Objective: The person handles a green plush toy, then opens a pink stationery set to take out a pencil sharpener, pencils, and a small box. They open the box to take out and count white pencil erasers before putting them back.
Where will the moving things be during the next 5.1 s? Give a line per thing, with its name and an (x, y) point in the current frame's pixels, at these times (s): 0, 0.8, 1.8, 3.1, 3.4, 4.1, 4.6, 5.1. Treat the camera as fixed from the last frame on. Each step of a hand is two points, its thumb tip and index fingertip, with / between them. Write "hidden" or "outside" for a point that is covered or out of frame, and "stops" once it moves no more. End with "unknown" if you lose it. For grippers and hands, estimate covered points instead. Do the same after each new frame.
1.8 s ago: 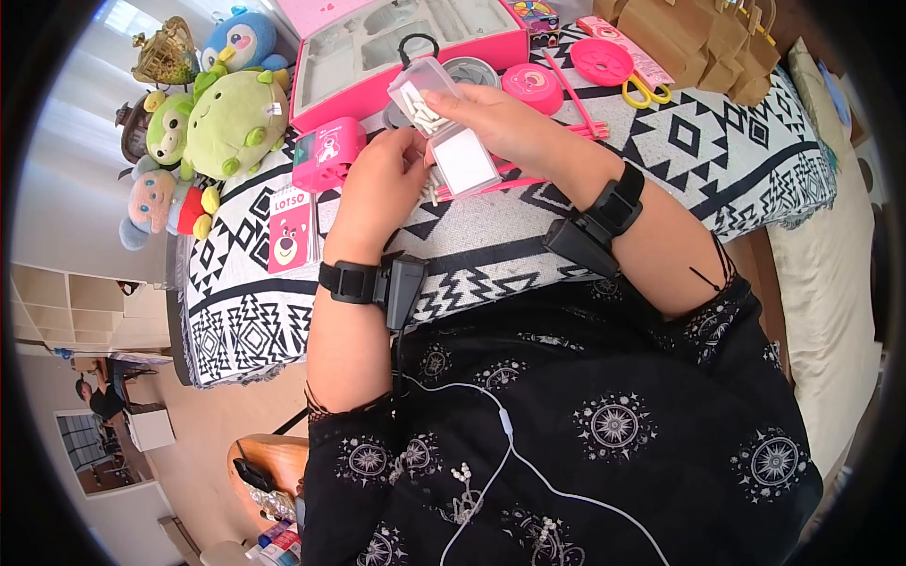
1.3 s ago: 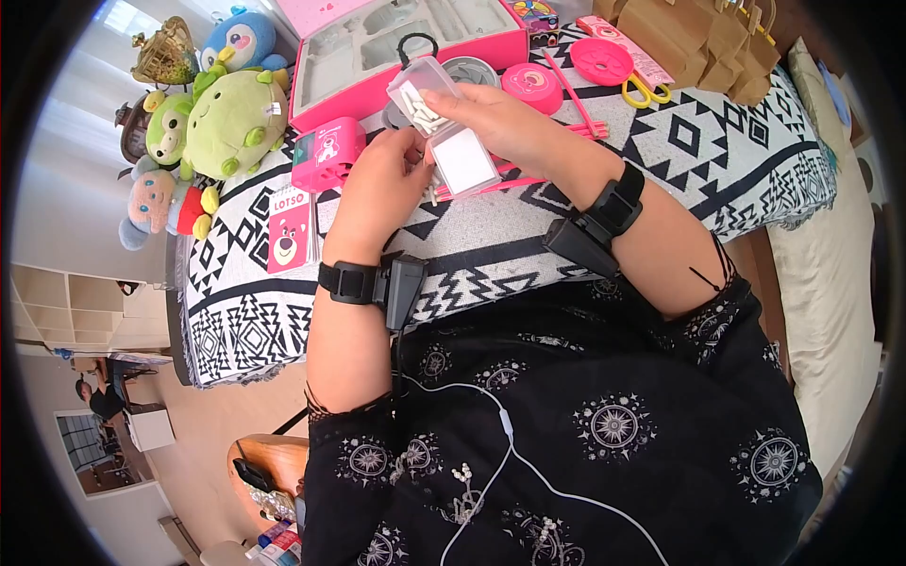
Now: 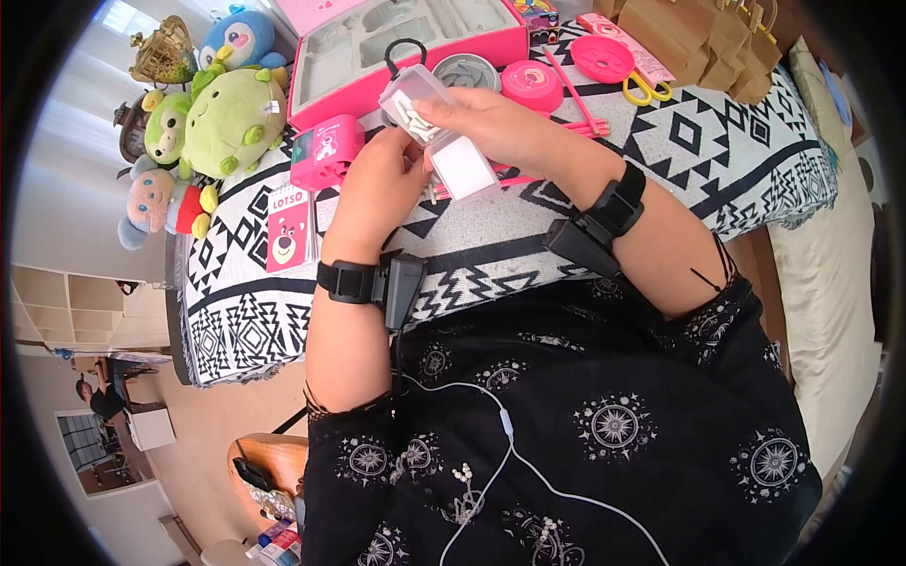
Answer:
small clear plastic eraser box: (436, 134) (434, 146) (450, 115) (450, 133) stops
left hand: (431, 160)/(418, 151) (435, 168)/(423, 145) (441, 177)/(431, 165) (412, 123)/(408, 116) (424, 131)/(415, 122) (428, 134)/(419, 120) (416, 124)/(411, 118) (398, 115)/(392, 108)
right hand: (417, 107)/(410, 126) (410, 129)/(405, 136) (432, 77)/(422, 106) (427, 86)/(411, 123) (421, 97)/(410, 134) stops

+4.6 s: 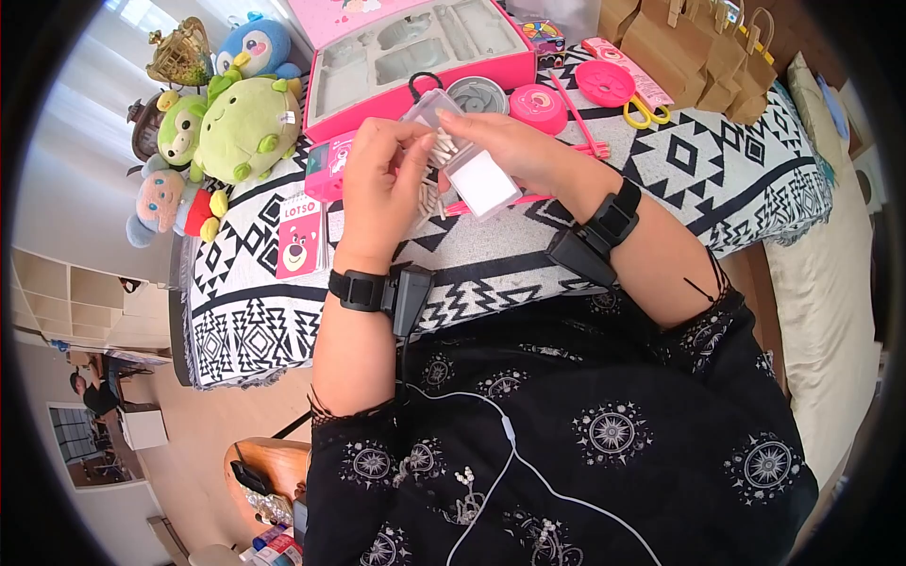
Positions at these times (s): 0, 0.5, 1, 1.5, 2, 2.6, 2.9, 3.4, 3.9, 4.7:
small clear plastic eraser box: (460, 156) (461, 158) (456, 159) (451, 170) (441, 169) (373, 153) (373, 150) (370, 151) (375, 152) (381, 154)
left hand: (431, 143)/(426, 137) (414, 133)/(409, 126) (399, 121)/(399, 112) (383, 116)/(458, 120) (368, 120)/(451, 122) (293, 139)/(375, 107) (285, 143)/(369, 105) (282, 142)/(365, 106) (291, 135)/(373, 109) (297, 132)/(381, 110)
right hand: (440, 110)/(428, 151) (440, 113)/(429, 155) (441, 109)/(426, 162) (440, 112)/(419, 168) (445, 104)/(418, 165) (431, 151)/(434, 160) (434, 184)/(426, 167) (445, 213)/(442, 184) (443, 192)/(449, 182) (444, 202)/(470, 189)

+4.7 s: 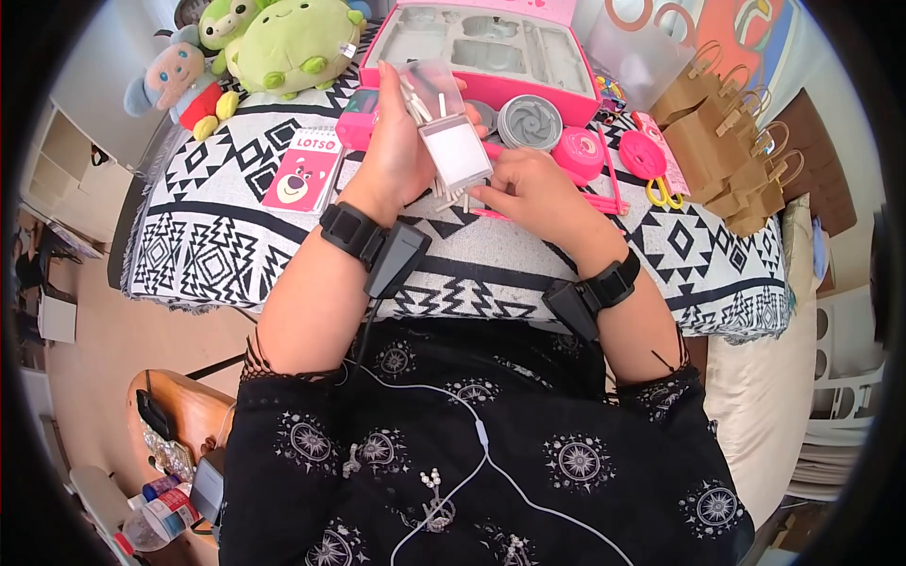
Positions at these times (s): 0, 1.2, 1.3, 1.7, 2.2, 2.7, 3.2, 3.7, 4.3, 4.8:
small clear plastic eraser box: (443, 125) (446, 126) (445, 127) (448, 126) (446, 127) (449, 128) (447, 127) (443, 126) (459, 136) (473, 168)
left hand: (376, 63)/(463, 85) (382, 60)/(468, 88) (382, 61)/(468, 89) (384, 62)/(468, 89) (384, 60)/(469, 87) (385, 61)/(470, 90) (386, 62)/(470, 90) (379, 62)/(467, 86) (414, 66)/(486, 105) (463, 95)/(505, 132)
right hand: (476, 196)/(502, 195) (473, 206)/(468, 176) (472, 206)/(469, 177) (473, 208)/(469, 178) (470, 213)/(467, 180) (471, 213)/(467, 180) (477, 205)/(471, 180) (486, 174)/(493, 165) (515, 129)/(519, 128) (510, 134)/(512, 132)

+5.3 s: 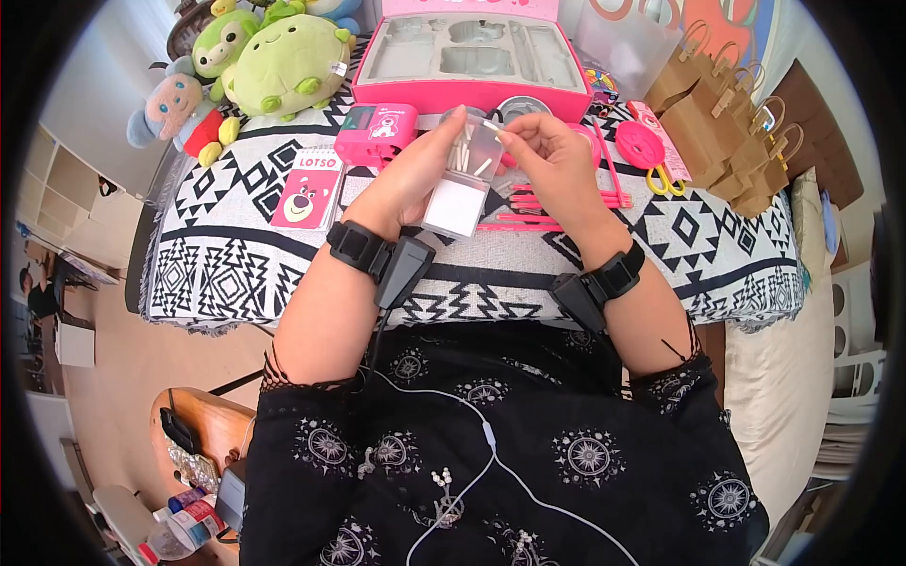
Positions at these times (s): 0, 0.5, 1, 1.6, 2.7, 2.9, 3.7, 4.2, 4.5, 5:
small clear plastic eraser box: (466, 175) (468, 177) (470, 176) (477, 186) (469, 162) (476, 164) (518, 155) (543, 141) stops
left hand: (459, 107)/(497, 135) (460, 109)/(500, 139) (462, 110)/(498, 135) (475, 124)/(502, 145) (481, 121)/(487, 116) (481, 119)/(492, 118) (458, 104)/(470, 106) (491, 175)/(490, 162) (505, 198)/(507, 178) (500, 193)/(502, 177)
right hand: (502, 139)/(503, 135) (502, 138)/(501, 133) (507, 134)/(508, 127) (498, 151)/(493, 140) (484, 145)/(478, 132) (482, 148)/(466, 145) (526, 113)/(496, 120) (565, 94)/(522, 106) stops

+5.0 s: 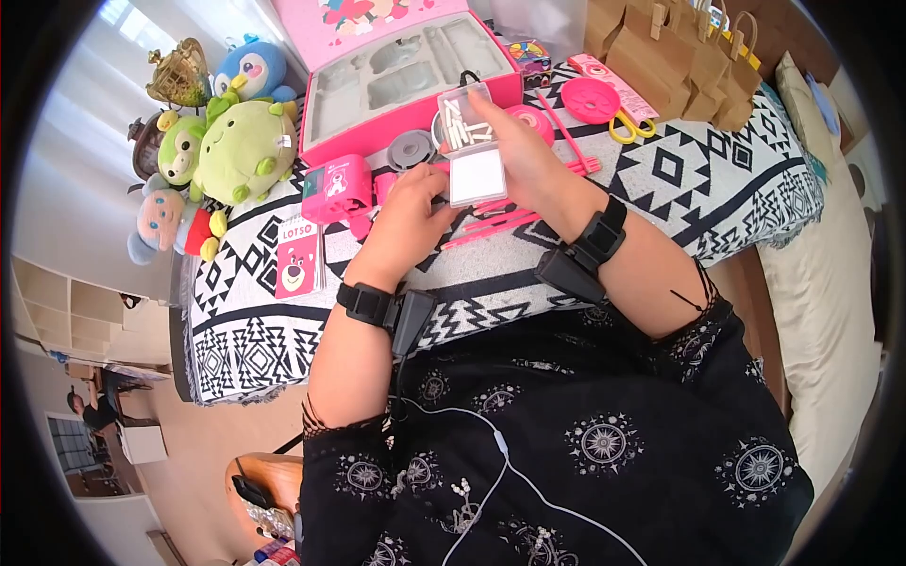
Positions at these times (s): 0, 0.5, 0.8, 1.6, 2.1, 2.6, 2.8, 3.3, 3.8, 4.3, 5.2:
small clear plastic eraser box: (471, 146) (473, 147) (470, 149) (465, 167) (462, 174) (467, 179) (466, 197) (473, 214) (474, 213) (468, 204) (464, 203)
left hand: (459, 205)/(456, 189) (445, 188)/(445, 177) (447, 190)/(444, 180) (448, 195)/(444, 190) (444, 192)/(437, 188) (409, 163)/(407, 156) (425, 164)/(423, 156) (451, 199)/(449, 180) (451, 205)/(443, 182) (413, 184)/(410, 170) (427, 217)/(421, 198)
right hand: (474, 90)/(443, 118) (472, 92)/(443, 118) (468, 97)/(443, 121) (457, 115)/(436, 141) (451, 129)/(431, 150) (457, 118)/(428, 151) (451, 128)/(420, 166) (445, 172)/(426, 194) (447, 180)/(431, 196) (443, 192)/(425, 197) (437, 188)/(422, 197)

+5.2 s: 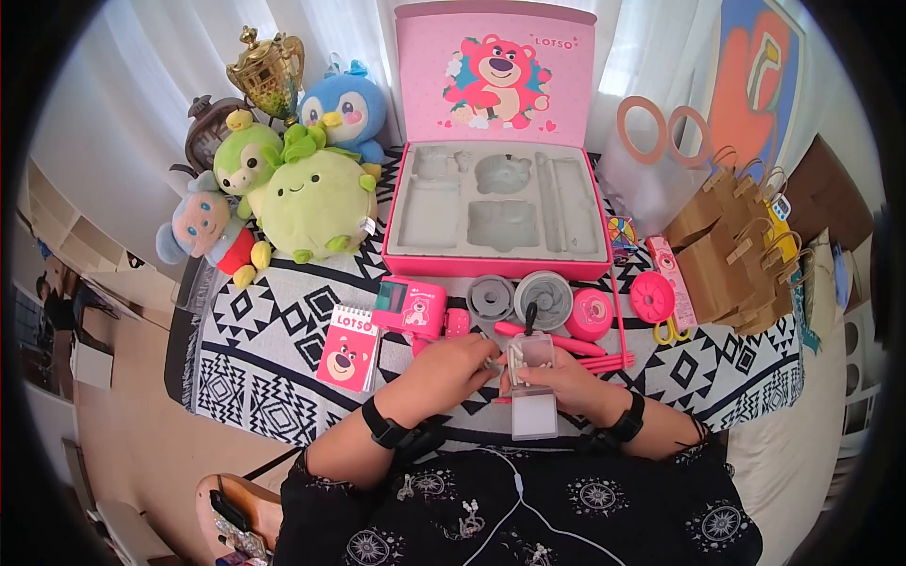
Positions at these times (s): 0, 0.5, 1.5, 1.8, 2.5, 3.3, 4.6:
left hand: (491, 374)/(492, 357) (492, 364)/(489, 356) (494, 366)/(492, 357) (493, 364)/(493, 354) (490, 363)/(491, 355) (505, 382)/(515, 371) (492, 366)/(495, 345)

